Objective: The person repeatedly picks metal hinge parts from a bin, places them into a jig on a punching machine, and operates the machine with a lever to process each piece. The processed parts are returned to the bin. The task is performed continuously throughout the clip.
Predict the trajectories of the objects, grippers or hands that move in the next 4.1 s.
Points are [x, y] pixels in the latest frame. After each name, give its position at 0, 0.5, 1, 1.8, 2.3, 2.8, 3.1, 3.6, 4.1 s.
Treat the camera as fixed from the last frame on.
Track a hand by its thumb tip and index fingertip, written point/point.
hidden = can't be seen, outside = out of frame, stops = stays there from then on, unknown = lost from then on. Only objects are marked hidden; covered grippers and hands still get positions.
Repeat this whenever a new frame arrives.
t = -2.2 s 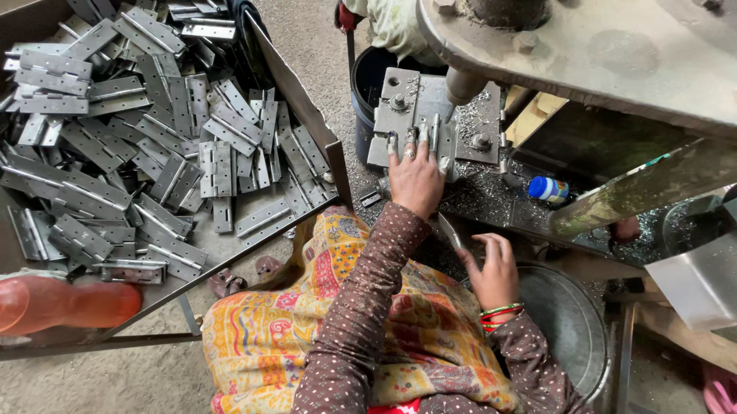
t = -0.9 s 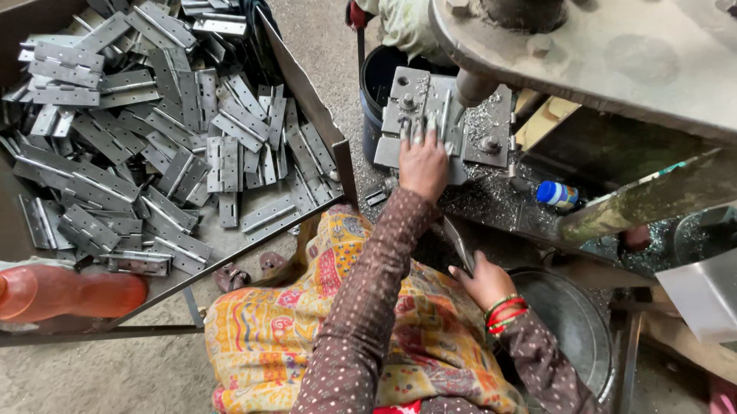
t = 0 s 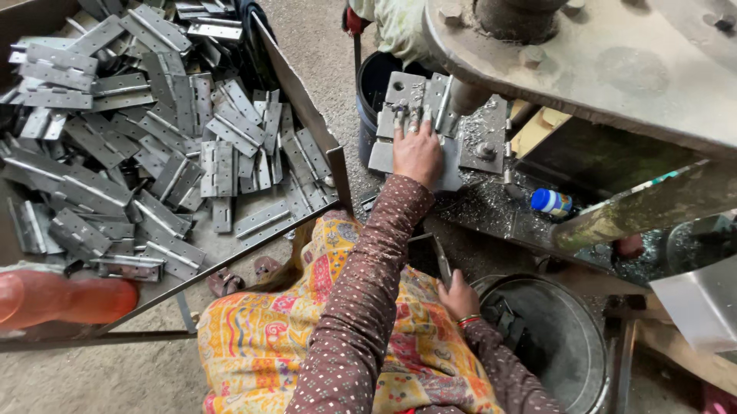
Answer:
metal machine lever: [443, 261] [461, 244] [465, 233] [475, 224] [474, 223] [474, 222] [474, 222] [468, 223] [458, 228]
steel butt hinge: [442, 105] [448, 89] stops
steel butt hinge: [217, 169] [217, 169] [217, 169] [217, 169] [217, 169] [211, 149] [212, 152] [198, 159] [181, 156]
left hand: [432, 140]/[428, 137] [338, 198]/[328, 184] [246, 182]/[232, 167] [243, 182]/[226, 171] [242, 178]/[219, 170] [239, 173]/[220, 164] [240, 176]/[227, 166] [223, 187]/[198, 180] [200, 178]/[183, 176]
right hand: [437, 279]/[453, 273] [473, 255]/[484, 244] [472, 237]/[481, 230] [483, 231]/[494, 228] [482, 231]/[494, 227] [483, 230]/[494, 227] [483, 229]/[494, 226] [477, 232]/[488, 228] [469, 240]/[478, 233]

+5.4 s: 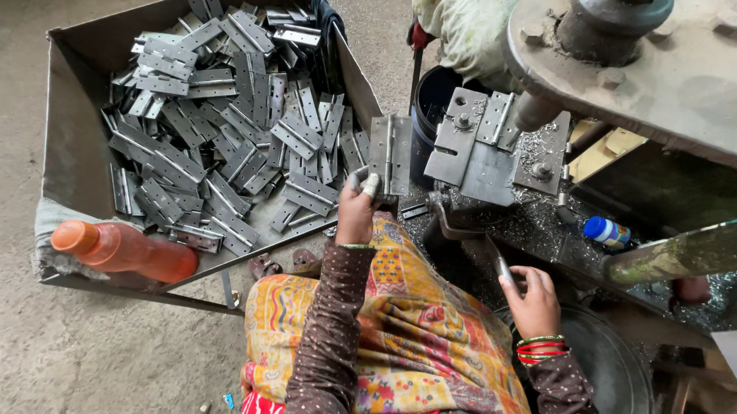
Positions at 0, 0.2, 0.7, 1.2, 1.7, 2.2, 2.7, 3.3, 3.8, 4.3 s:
metal machine lever: [500, 262] [499, 263] [496, 261] [492, 262] [485, 275] [476, 277] [485, 269] [487, 265] [489, 259] [483, 274]
steel butt hinge: [502, 120] [502, 120] [502, 120] [500, 112] [503, 107] [503, 109] [503, 98] hidden hidden hidden
steel butt hinge: [389, 155] [390, 159] [483, 193] [489, 166] [490, 162] [490, 164] [488, 149] [497, 132] [496, 123] [499, 125]
left hand: [374, 180]/[376, 171] [377, 178]/[377, 171] [466, 210]/[453, 190] [479, 193]/[475, 176] [481, 193]/[475, 176] [480, 192]/[475, 175] [478, 176]/[474, 164] [484, 167]/[481, 158] [482, 155]/[479, 148] [483, 151]/[480, 151]
right hand: [504, 279]/[515, 272] [504, 279]/[514, 273] [502, 280]/[514, 272] [488, 286]/[509, 282] [477, 292]/[494, 284] [471, 288]/[485, 288] [480, 289]/[496, 287] [481, 288]/[500, 287] [483, 290]/[504, 292] [477, 289]/[498, 284]

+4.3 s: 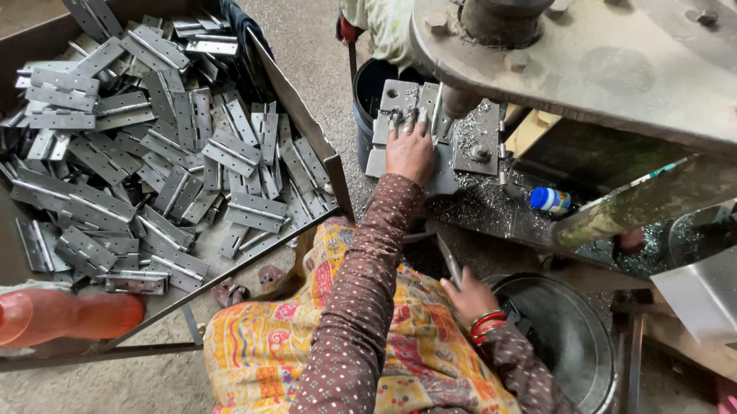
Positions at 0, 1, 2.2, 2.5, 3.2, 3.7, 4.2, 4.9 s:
metal machine lever: [449, 260] [456, 254] [448, 258] [446, 259] [450, 257] [446, 260] [444, 263] [448, 236]
steel butt hinge: [435, 113] [402, 141] [429, 155] [428, 154] [425, 140] [432, 123] [432, 110] [430, 104]
left hand: [424, 141]/[422, 142] [414, 148]/[408, 142] [421, 184]/[416, 172] [421, 183]/[417, 174] [421, 168]/[417, 161] [426, 158]/[423, 149] [425, 142]/[420, 140] [253, 194]/[210, 192]
right hand: [446, 277]/[465, 267] [468, 258]/[484, 244] [443, 278]/[463, 262] [445, 277]/[465, 262] [447, 278]/[469, 266] [441, 279]/[460, 266] [439, 277]/[455, 271] [457, 250]/[469, 232]

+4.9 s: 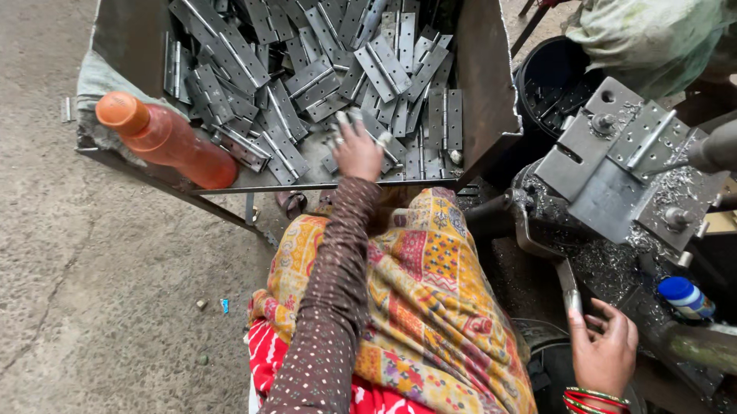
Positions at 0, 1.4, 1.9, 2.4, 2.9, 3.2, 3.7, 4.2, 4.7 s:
metal machine lever: [569, 290] [574, 308] [567, 302] [568, 307] [549, 302] [531, 297] [520, 296] [526, 295] [544, 294]
steel butt hinge: [649, 140] [649, 140] [649, 140] [655, 142] [664, 143] [672, 143] [672, 143] [683, 126] hidden
steel butt hinge: [378, 138] [569, 201] [611, 225] [610, 208] [619, 202] [618, 199] [625, 204] [626, 176] [642, 170]
left hand: [386, 134]/[350, 110] [557, 229]/[520, 182] [605, 257]/[591, 224] [584, 231]/[576, 220] [590, 224]/[585, 211] [591, 224]/[588, 207] [588, 230]/[583, 218] [597, 202]/[592, 186] [603, 203]/[603, 187]
right hand: [574, 310]/[597, 301] [564, 321]/[588, 314] [563, 320]/[587, 312] [561, 318]/[584, 311] [530, 321]/[561, 313] [515, 319]/[541, 310] [503, 311]/[519, 313] [514, 312]/[532, 315] [525, 321]/[548, 329]

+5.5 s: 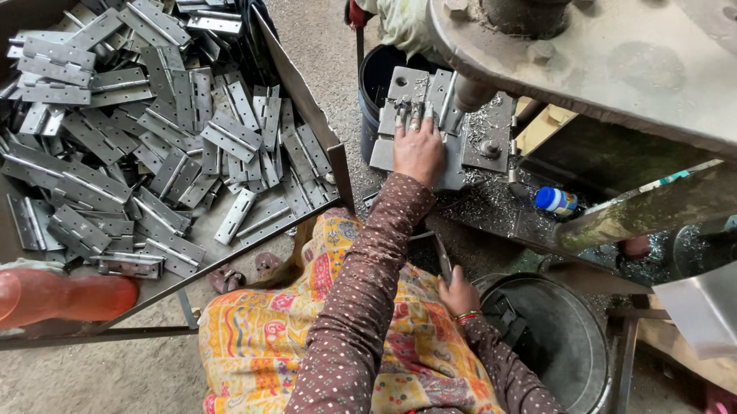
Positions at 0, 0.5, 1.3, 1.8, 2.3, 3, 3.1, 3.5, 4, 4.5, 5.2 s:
metal machine lever: [443, 259] [456, 245] [457, 244] [455, 245] [452, 254] [448, 260] [445, 258] [456, 244] [457, 248] [450, 256] [475, 234]
steel butt hinge: [443, 102] [438, 151] [413, 150] [432, 163] [441, 150] [441, 133] [440, 134] [448, 116] [447, 113] [447, 100] [450, 96]
left hand: [433, 141]/[430, 136] [430, 195]/[429, 173] [417, 156]/[415, 137] [449, 190]/[422, 164] [436, 171]/[429, 159] [432, 156]/[429, 140] [429, 163]/[426, 148] [439, 152]/[435, 144] [433, 160]/[433, 145] [435, 153]/[433, 149] [244, 219]/[229, 197]
right hand: [439, 277]/[457, 267] [462, 254]/[477, 240] [467, 255]/[484, 240] [467, 257]/[484, 243] [446, 276]/[465, 261] [443, 277]/[460, 267] [438, 277]/[454, 268] [452, 276]/[475, 268] [454, 276]/[477, 269] [442, 273]/[460, 269] [489, 226]/[500, 220]

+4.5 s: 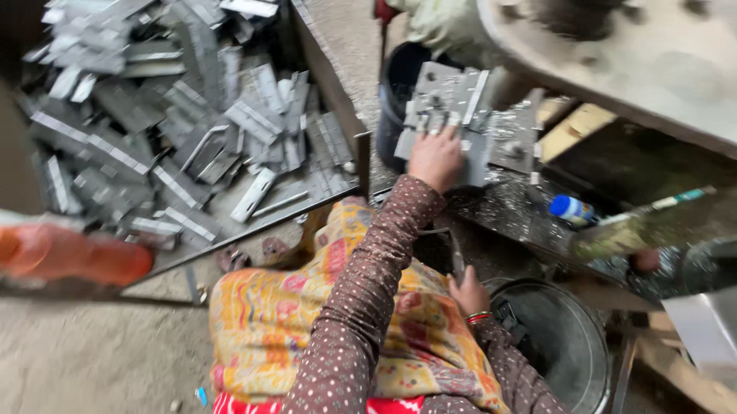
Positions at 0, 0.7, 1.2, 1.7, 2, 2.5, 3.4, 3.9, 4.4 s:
metal machine lever: [457, 258] [488, 235] [483, 237] [475, 234] [482, 237] [485, 240] [505, 278] [505, 278] [490, 242]
steel butt hinge: [253, 194] [241, 186] [256, 184] [418, 128] [438, 132] [450, 156] [491, 256] [484, 221] [475, 148]
left hand: [456, 151]/[454, 147] [257, 203]/[244, 180] [261, 196]/[257, 185] [398, 146]/[413, 124] [421, 179]/[421, 142] [417, 180]/[441, 156] [463, 262]/[467, 238] [474, 247]/[481, 234] [456, 180]/[455, 167]
right hand: [448, 274]/[466, 270] [503, 228]/[515, 223] [496, 233]/[508, 226] [482, 245]/[499, 235] [483, 248]/[497, 238] [484, 252]/[499, 241] [515, 246]/[507, 248] [522, 241]/[499, 234] [495, 242]/[500, 233]

